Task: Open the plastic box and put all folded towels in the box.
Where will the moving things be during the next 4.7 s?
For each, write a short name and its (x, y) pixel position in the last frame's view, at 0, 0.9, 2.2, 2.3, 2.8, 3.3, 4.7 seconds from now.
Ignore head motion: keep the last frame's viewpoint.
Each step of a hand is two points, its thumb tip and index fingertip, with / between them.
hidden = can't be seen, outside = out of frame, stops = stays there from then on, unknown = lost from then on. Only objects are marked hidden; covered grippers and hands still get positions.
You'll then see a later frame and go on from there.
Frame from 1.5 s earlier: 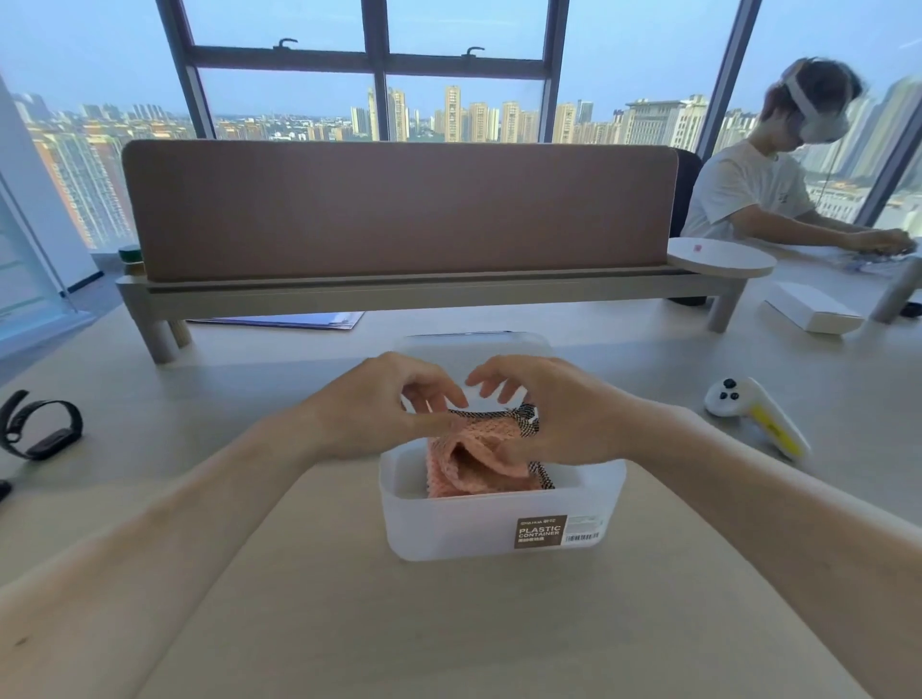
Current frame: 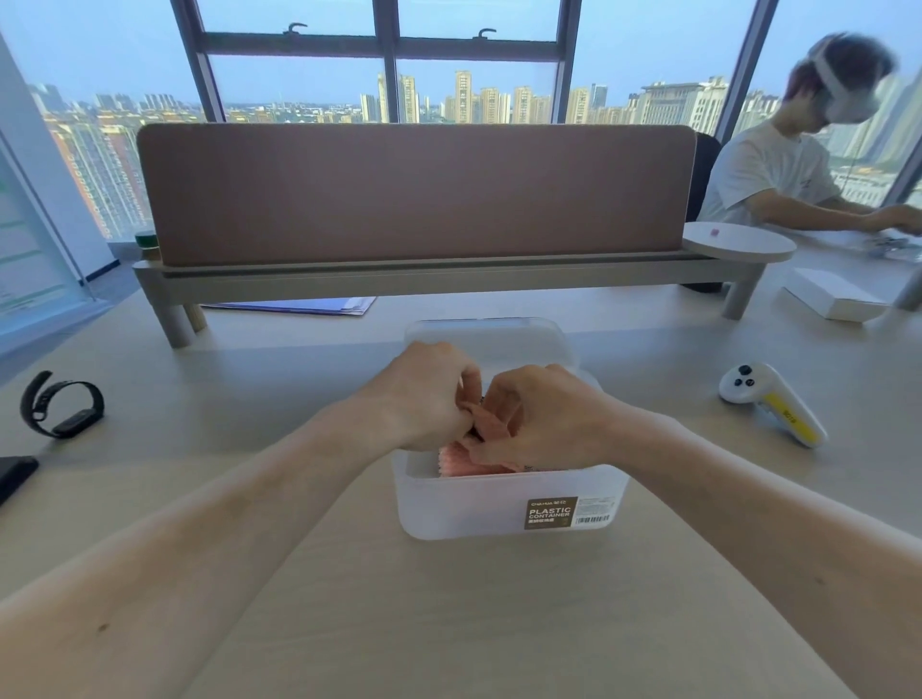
orange knitted towel with dark trim: (483, 440) (498, 437) (511, 335) (514, 347) (507, 428) (512, 435) (506, 436)
left hand: (460, 413)/(476, 408) (490, 432)/(478, 422) (520, 327)/(518, 288) (515, 340)/(511, 308) (493, 438)/(483, 405) (536, 458)/(517, 400) (472, 459)/(479, 441)
right hand: (469, 452)/(489, 436) (544, 463)/(528, 447) (522, 321)/(490, 335) (518, 339)/(509, 327) (522, 412)/(521, 330) (520, 414)/(535, 370) (550, 463)/(537, 452)

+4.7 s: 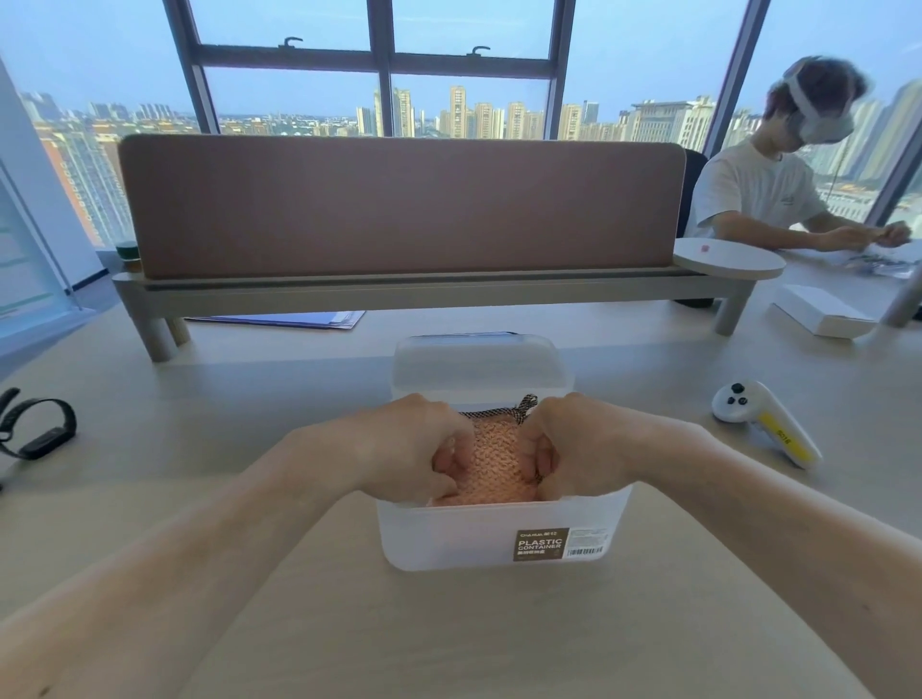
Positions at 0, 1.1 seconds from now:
translucent hinged plastic box lid: (478, 369) (474, 331)
left hand: (459, 482)/(466, 463) (374, 316)/(416, 351)
right hand: (540, 487)/(527, 475) (593, 295)/(555, 353)

